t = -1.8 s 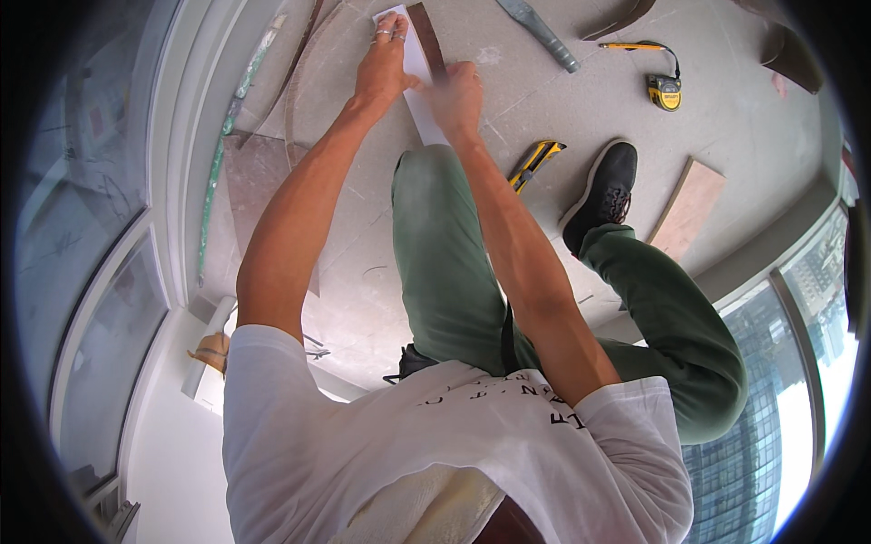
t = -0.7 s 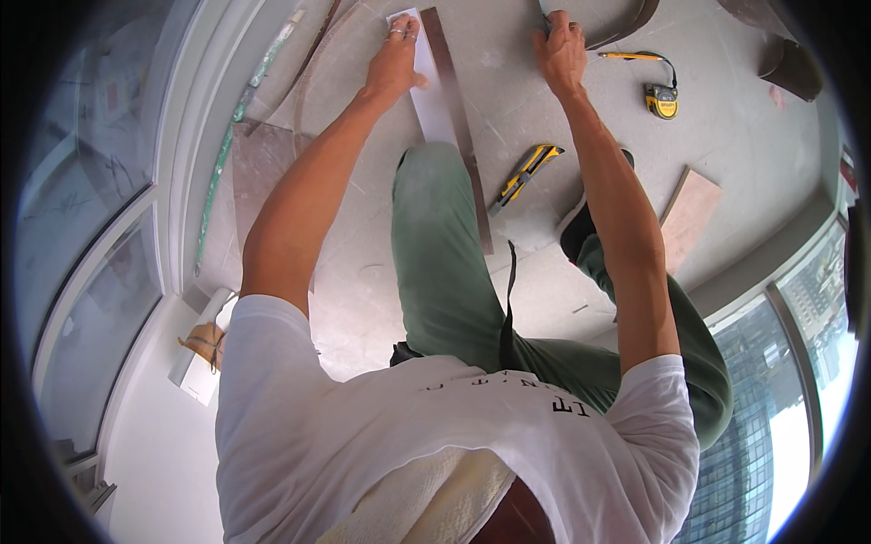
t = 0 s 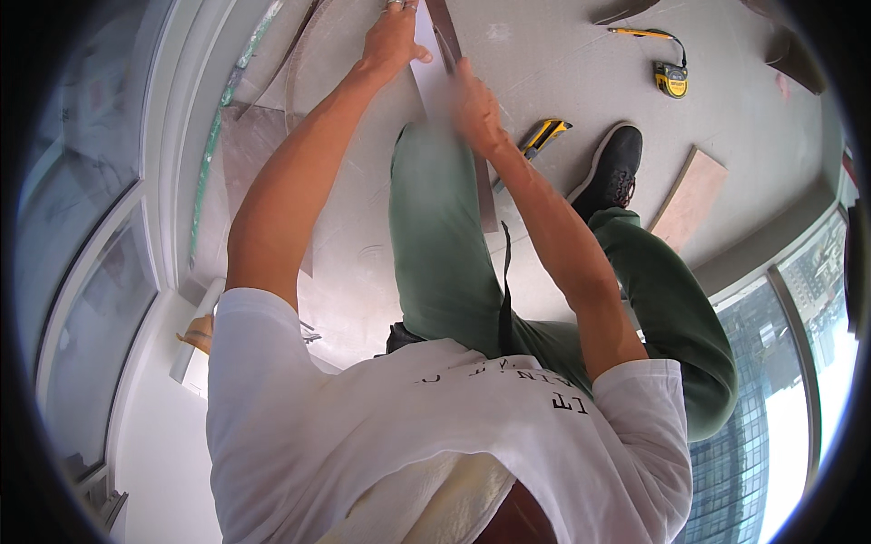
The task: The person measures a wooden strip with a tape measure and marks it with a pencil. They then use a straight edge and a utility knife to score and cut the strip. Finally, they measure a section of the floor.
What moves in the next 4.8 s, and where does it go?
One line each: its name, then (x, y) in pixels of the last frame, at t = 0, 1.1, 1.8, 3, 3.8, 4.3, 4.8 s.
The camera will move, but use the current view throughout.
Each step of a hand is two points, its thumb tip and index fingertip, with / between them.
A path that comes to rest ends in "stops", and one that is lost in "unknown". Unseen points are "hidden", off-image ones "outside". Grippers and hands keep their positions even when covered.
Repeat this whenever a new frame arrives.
long brown wood veneer strip: (465, 109) (465, 109) (465, 109) (465, 109) (447, 65) (458, 103) (458, 103)
grey scoring knife with taped handle: (455, 75) (478, 150) (474, 119) (543, 48) (577, 40) stops
yellow and black utility knife: (533, 147) (533, 147) (533, 147) (533, 147) (533, 147) (526, 164) (570, 107)
left hand: (425, 59)/outside (421, 60)/outside (425, 59)/outside (422, 55)/outside (424, 55)/outside (419, 55)/outside (446, 44)/outside
right hand: (452, 84)/(462, 83) (478, 161)/(485, 149) (463, 120)/(472, 113) (518, 77)/(541, 54) (440, 76)/(460, 57) (538, 135)/(527, 120) (578, 117)/(585, 100)

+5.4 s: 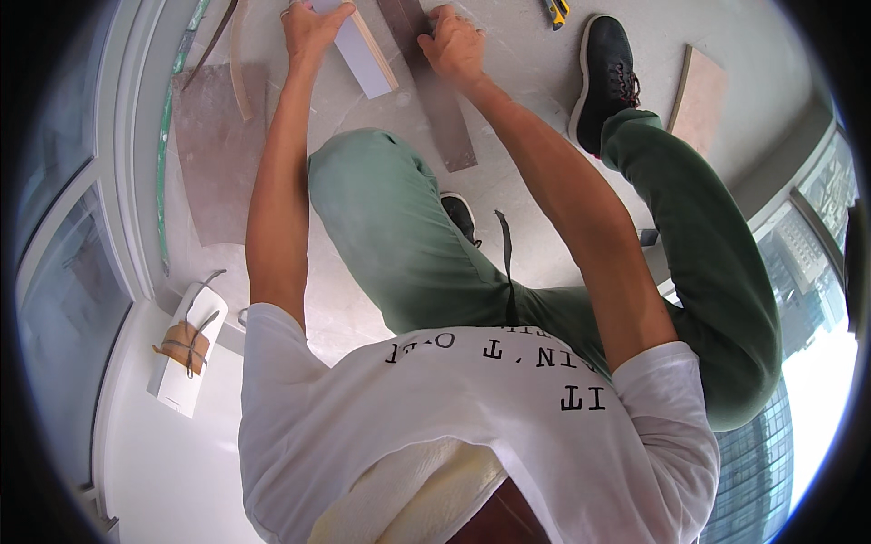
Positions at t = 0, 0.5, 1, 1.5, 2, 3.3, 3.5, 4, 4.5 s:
white straight-edge board: (348, 34) (377, 61) (412, 41) (418, 33) (422, 18) (430, 24) stops
long brown wood veneer strip: (425, 65) (448, 32) (446, 16) (451, 15) (451, 15) outside stops
left hand: (351, 8)/outside (389, 52)/(339, 22) (432, 30)/outside (435, 25)/outside (443, 25)/outside outside stops
right hand: (422, 35)/(436, 19) outside outside (451, 117)/(457, 112) (456, 110)/(460, 108) (433, 118)/(465, 96) (434, 115)/(466, 93) (435, 114)/(466, 91) (435, 117)/(468, 99)

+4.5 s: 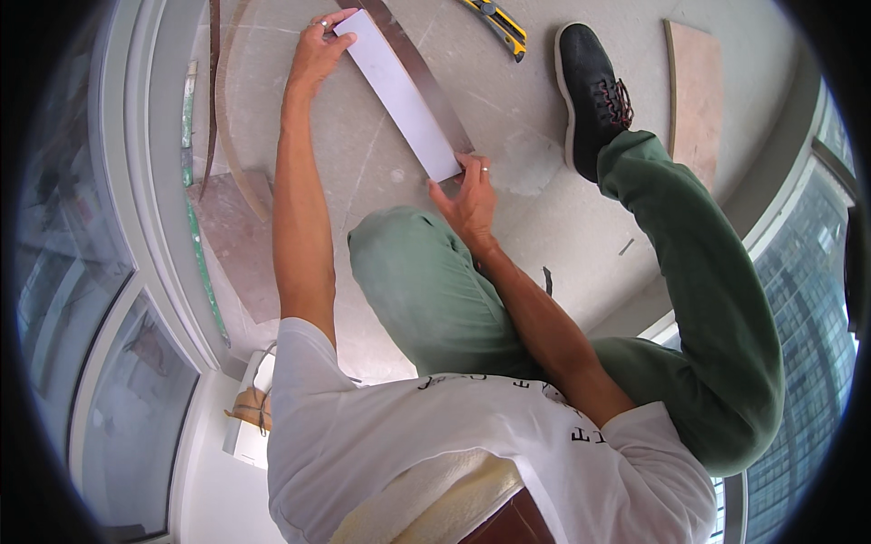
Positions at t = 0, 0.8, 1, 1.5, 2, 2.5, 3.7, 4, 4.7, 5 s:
long brown wood veneer strip: (408, 57) (412, 61) (411, 62) (408, 60) (399, 46) (379, 43) stops
grey scoring knife with taped handle: outside outside outside outside outside outside (392, 43) (401, 56) (470, 181) (484, 213)
left hand: (355, 36)/(355, 12) (353, 38)/(352, 14) (352, 39)/(349, 15) (353, 37)/(354, 14) (386, 75)/(361, 35) (406, 117)/(366, 39) (393, 99)/(368, 40) (386, 85)/(368, 41) (409, 111)/(369, 41) (405, 112)/(366, 39)
right hand: (431, 184)/(458, 157) (430, 186)/(459, 161) (430, 185)/(459, 161) (432, 180)/(460, 160) (442, 167)/(463, 157) (460, 24)/(472, 5) (402, 59)/(417, 63) (410, 82)/(424, 84) (477, 192)/(488, 189) (491, 219)/(501, 214)

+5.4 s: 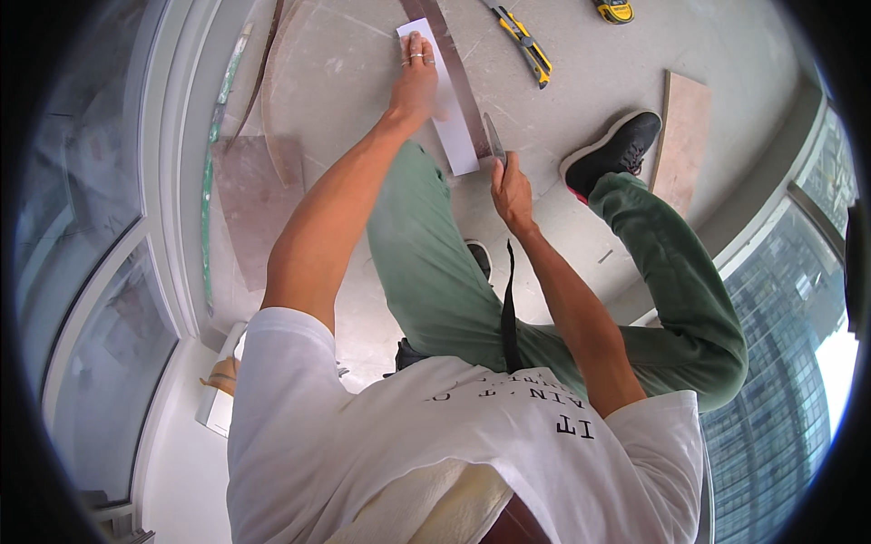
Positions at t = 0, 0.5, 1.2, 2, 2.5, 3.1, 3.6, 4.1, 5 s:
grey scoring knife with taped handle: (498, 150) (448, 52) (489, 182) (472, 67) (450, 63) (493, 190) (485, 123) (450, 51) (539, 144)
left hand: (442, 113)/(423, 41) (439, 106)/(423, 41) (441, 111)/(423, 39) (440, 111)/(421, 40) (434, 93)/(421, 41) (442, 110)/(424, 44) (442, 116)/(422, 43) (425, 83)/(423, 39) unknown
right hand: (494, 163)/(502, 161) (446, 65)/(457, 64) (486, 195)/(495, 192) (465, 74)/(478, 74) (451, 82)/(460, 80) (488, 199)/(497, 196) (482, 136)/(492, 131) (447, 73)/(456, 68) (532, 155)/(543, 147)

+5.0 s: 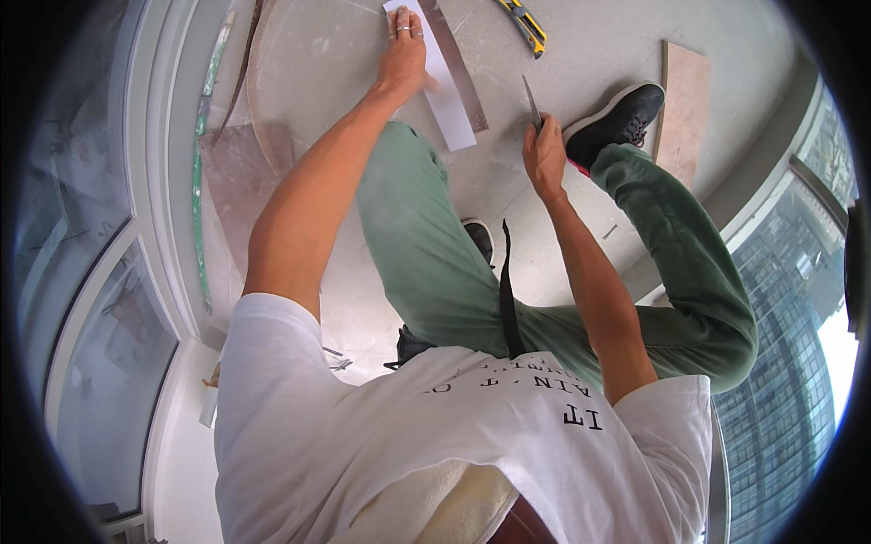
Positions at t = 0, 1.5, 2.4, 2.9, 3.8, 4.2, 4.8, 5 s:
white straight-edge board: hidden (427, 76) (414, 62) (414, 67) (420, 72) (419, 72) (418, 65) (425, 64)
long brown wood veneer strip: (446, 41) (439, 25) outside outside (436, 16) (427, 13) (423, 5) (429, 1)
grey scoring knife with taped handle: (536, 117) (533, 67) stops
right hand: (529, 129)/(540, 120) (431, 56)/(453, 43) (424, 55)/(438, 40) (419, 65)/(443, 49) (467, 128)/(487, 110) (462, 132)/(477, 114) (473, 109)/(477, 110) (475, 106)/(479, 106)

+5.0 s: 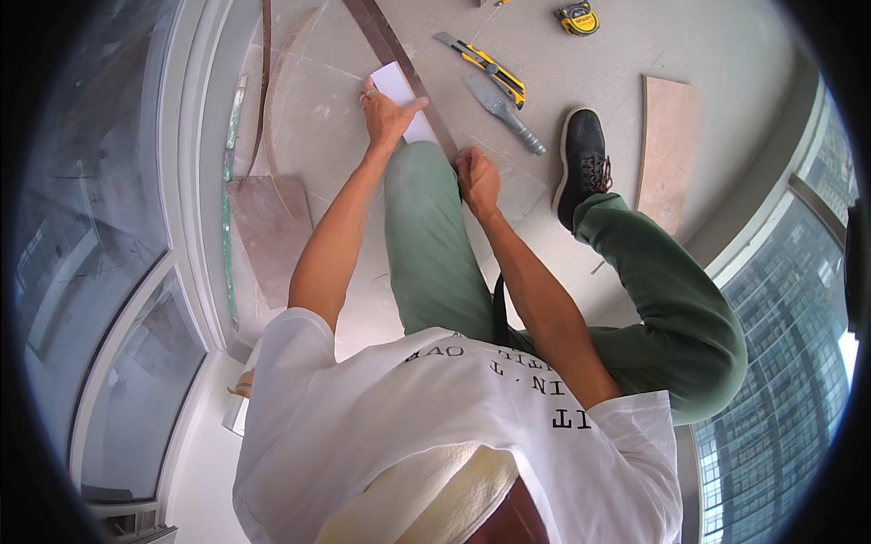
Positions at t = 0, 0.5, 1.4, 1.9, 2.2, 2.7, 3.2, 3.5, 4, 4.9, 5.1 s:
white straight-edge board: (412, 122) (384, 139) (378, 162) stops
long brown wood veneer strip: (406, 68) (421, 85) (391, 76) (412, 77) (428, 64) (437, 52) (401, 34) (368, 71) (351, 102) (352, 131) (344, 122)
yellow and black utility knife: (489, 68) (489, 68) (489, 68) (489, 68) (489, 68) (495, 50) (417, 4) (395, 51) (294, 88) (347, 148) (348, 136)
left hand: (424, 103)/(365, 85) (367, 114)/(324, 107) (399, 102)/(402, 93) (443, 130)/(440, 126) (469, 120)/(462, 113) (453, 73)/(434, 65) (337, 47)/(343, 30) (219, 72)/(219, 57) (202, 102)/(194, 105) (199, 167)/(192, 170) (198, 170)/(190, 174)
right hand: (459, 159)/(464, 158) (454, 149)/(457, 148) (425, 110)/(416, 110) (424, 55)/(428, 54) (497, 43)/(499, 27) (484, 48)/(494, 36) (408, 21)/outside (392, 64)/(380, 37) (308, 43)/(306, 15) (361, 112)/(352, 85) (377, 104)/(358, 84)

